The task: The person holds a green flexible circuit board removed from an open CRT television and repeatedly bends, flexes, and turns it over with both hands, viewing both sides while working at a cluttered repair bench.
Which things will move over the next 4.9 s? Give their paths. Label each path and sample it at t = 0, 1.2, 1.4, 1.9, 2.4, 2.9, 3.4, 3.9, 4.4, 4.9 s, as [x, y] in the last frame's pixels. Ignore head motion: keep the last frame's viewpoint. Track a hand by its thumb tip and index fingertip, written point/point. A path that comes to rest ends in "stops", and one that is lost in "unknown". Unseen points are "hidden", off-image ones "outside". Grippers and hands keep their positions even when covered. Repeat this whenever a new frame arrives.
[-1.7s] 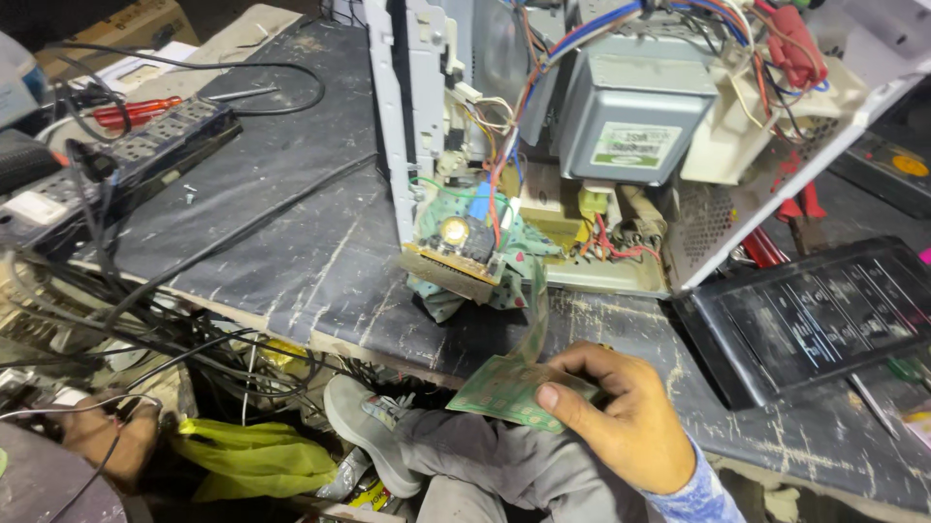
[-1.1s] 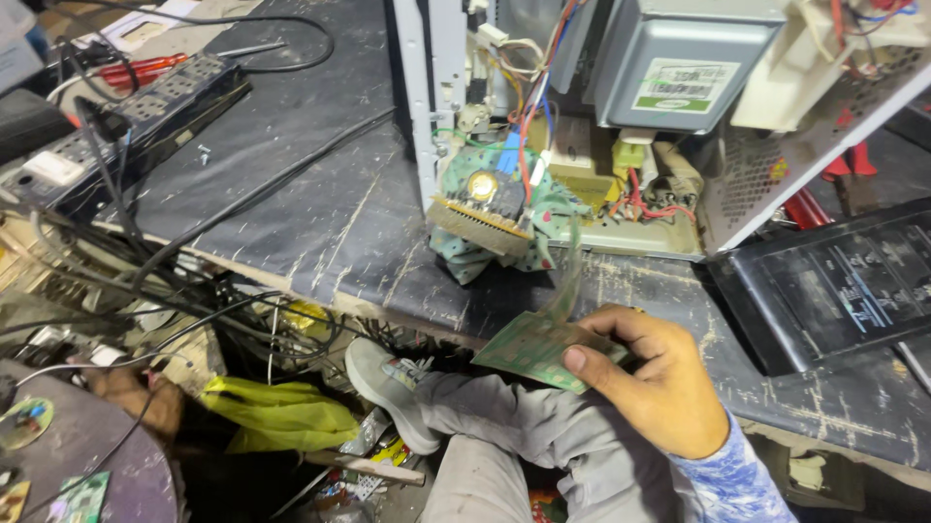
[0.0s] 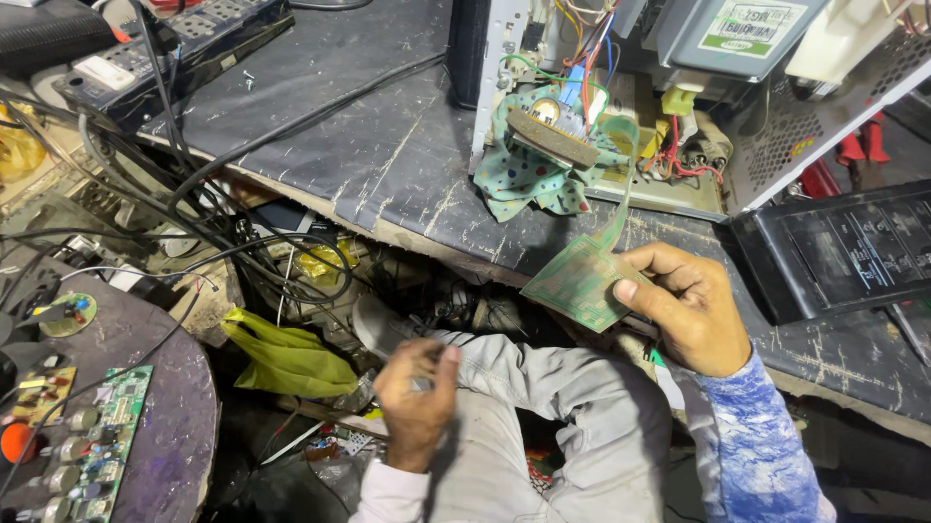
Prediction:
green flexible circuit board: [585, 283] [585, 284] [578, 282] [580, 282] [564, 285] [566, 291] [569, 287] [563, 286] [564, 291] [573, 287]
left hand: [454, 347]/[442, 340] [583, 307]/[580, 300] [574, 308]/[573, 301] [576, 311]/[578, 293] [588, 286]/[541, 233] [584, 281]/[522, 250] [561, 276]/[527, 223] [560, 280]/[531, 225] [559, 286]/[530, 225] [599, 339]/[558, 269]
right hand: [626, 287]/[609, 274] [625, 282]/[616, 282] [616, 292]/[607, 263] [613, 277]/[600, 273] [603, 293]/[592, 284] [609, 315]/[595, 282] [612, 316]/[599, 283] [634, 314]/[618, 266] [629, 318]/[622, 279] [632, 306]/[684, 290]

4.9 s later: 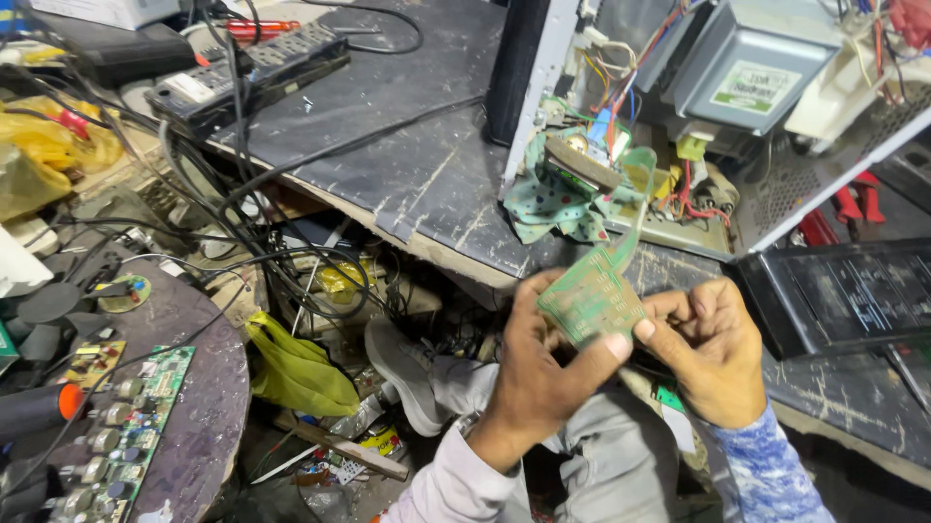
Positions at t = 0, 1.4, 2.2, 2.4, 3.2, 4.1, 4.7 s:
green flexible circuit board: [594, 301] [600, 289] [597, 293] [594, 297] [599, 299] [596, 301] [614, 292]
left hand: [617, 343]/[582, 281] [606, 345]/[616, 340] [612, 344]/[620, 340] [617, 345]/[621, 346] [633, 267]/[591, 209] [625, 256]/[606, 228] [606, 278]/[607, 238]
right hand: [646, 325]/[695, 312] [651, 347]/[682, 317] [641, 341]/[681, 324] [639, 343]/[682, 332] [629, 351]/[673, 331] [632, 348]/[663, 328] [641, 328]/[702, 275]

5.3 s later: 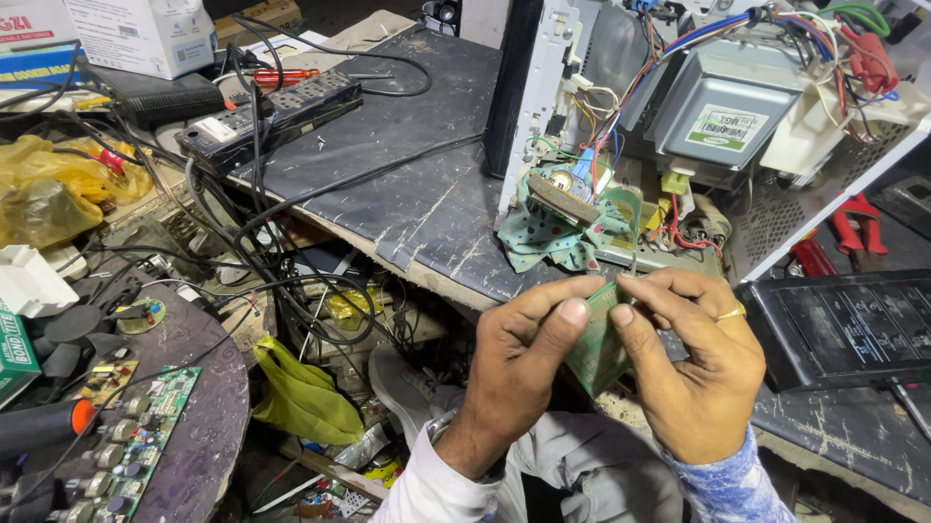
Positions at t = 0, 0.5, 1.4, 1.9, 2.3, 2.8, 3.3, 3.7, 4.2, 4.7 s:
green flexible circuit board: [596, 334] [595, 340] [612, 346] [618, 334] [646, 334] [640, 324] [636, 328] [635, 326] [658, 328] [655, 331]
left hand: [578, 309]/[601, 286] [573, 299]/[590, 287] [584, 346]/[576, 317] [606, 358]/[596, 326] [625, 361]/[618, 334] [585, 326]/[573, 288] [576, 318]/[593, 299] [604, 348]/[590, 306] [614, 346]/[575, 289] [612, 355]/[579, 285]
right hand: [620, 313]/[632, 279] [630, 321]/[636, 319] [643, 324]/[650, 315] [656, 320]/[659, 298] [649, 353]/[654, 338] [693, 324]/[687, 317] [651, 340]/[668, 310] [672, 323]/[672, 301] [672, 329]/[672, 288] [669, 354]/[679, 303]

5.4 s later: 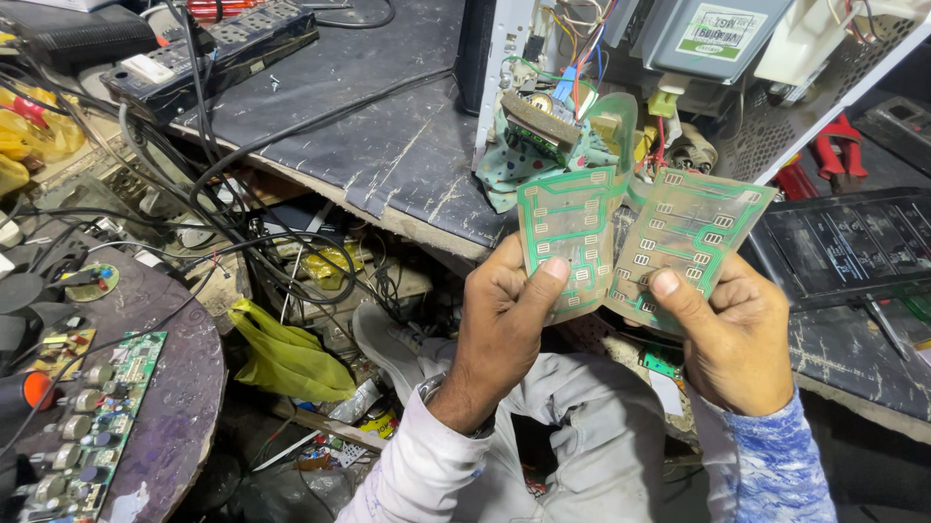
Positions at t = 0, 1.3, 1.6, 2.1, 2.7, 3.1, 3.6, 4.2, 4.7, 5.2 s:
green flexible circuit board: [628, 247] [658, 253] [662, 247] [662, 256] [643, 256] [644, 257] [655, 267] [665, 268] [688, 272] [686, 274]
left hand: [559, 262]/[576, 232] [615, 286]/[607, 256] [582, 281]/[577, 248] [593, 287]/[584, 236] [609, 293]/[575, 224] [612, 293]/[569, 235] [616, 300]/[579, 252] [618, 314]/[606, 270] [625, 309]/[612, 267] [640, 306]/[630, 269]
right hand: [658, 278]/[653, 243] [650, 298]/[662, 252] [664, 292]/[678, 245] [647, 297]/[657, 247] [633, 302]/[647, 248] [648, 311]/[656, 260] [651, 309]/[684, 269] [664, 318]/[709, 290] [672, 320]/[755, 298] [668, 315]/[731, 291]

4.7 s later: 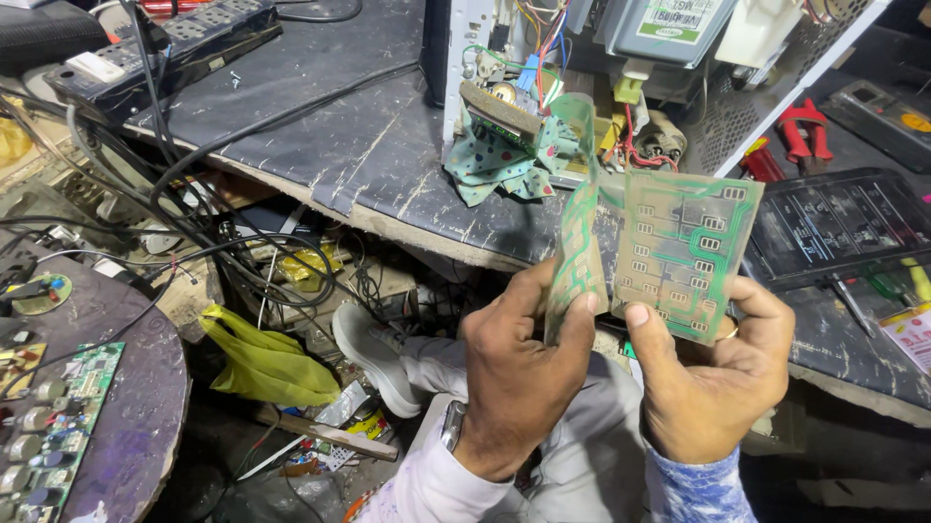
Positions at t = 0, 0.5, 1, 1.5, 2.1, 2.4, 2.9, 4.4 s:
green flexible circuit board: [650, 257] [648, 259] [635, 255] [641, 254] [648, 262] [647, 263] [650, 261] [591, 280]
left hand: [588, 297]/[573, 255] [601, 293]/[591, 256] [590, 276]/[562, 241] [604, 285]/[578, 256] [601, 293]/[576, 244] [602, 296]/[588, 253] [600, 304]/[594, 252] [618, 306]/[611, 286]
right hand: [638, 306]/[717, 281] [633, 302]/[694, 275] [629, 306]/[688, 270] [640, 307]/[700, 271] [639, 309]/[710, 293] [638, 307]/[706, 296] [636, 305]/[705, 286] [634, 347]/[652, 301]

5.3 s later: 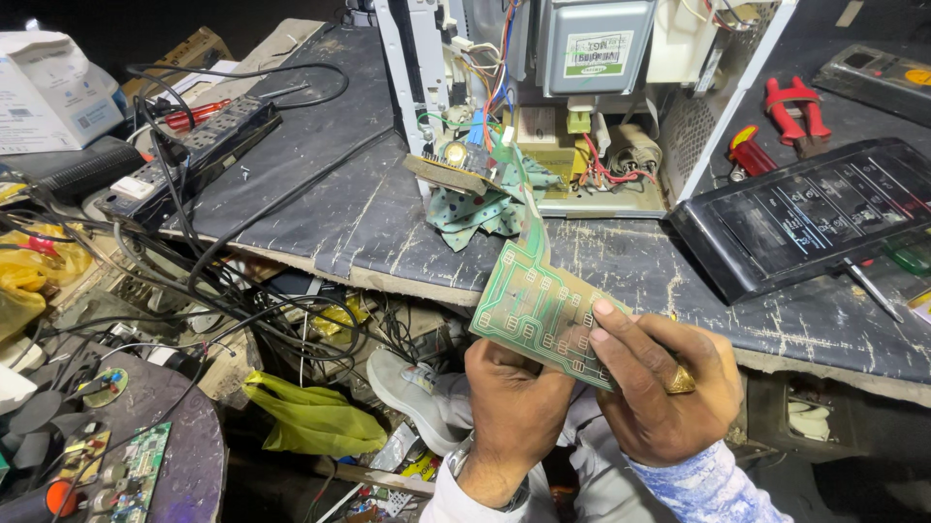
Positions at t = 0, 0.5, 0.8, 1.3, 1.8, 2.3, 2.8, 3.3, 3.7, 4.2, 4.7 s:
green flexible circuit board: [548, 317] [547, 320] [548, 322] [543, 316] [529, 309] [513, 312] [513, 302] [514, 299] [513, 296] [512, 290] [519, 288]
left hand: [580, 340]/[578, 317] [579, 343]/[577, 321] [578, 343]/[581, 326] [576, 342]/[580, 325] [571, 364]/[552, 302] [546, 312]/[537, 291] [543, 312]/[517, 280] [540, 314]/[518, 280] [537, 314]/[523, 284] [538, 314]/[536, 284] [541, 317]/[537, 275]
right hand: [609, 367]/[599, 330] [605, 362]/[592, 335] [609, 367]/[596, 337] [599, 356]/[595, 332] [568, 347]/[585, 326] [560, 349]/[601, 350] [569, 345]/[625, 313] [576, 352]/[602, 299] [587, 345]/[603, 303] [585, 341]/[596, 304] [589, 352]/[600, 316]

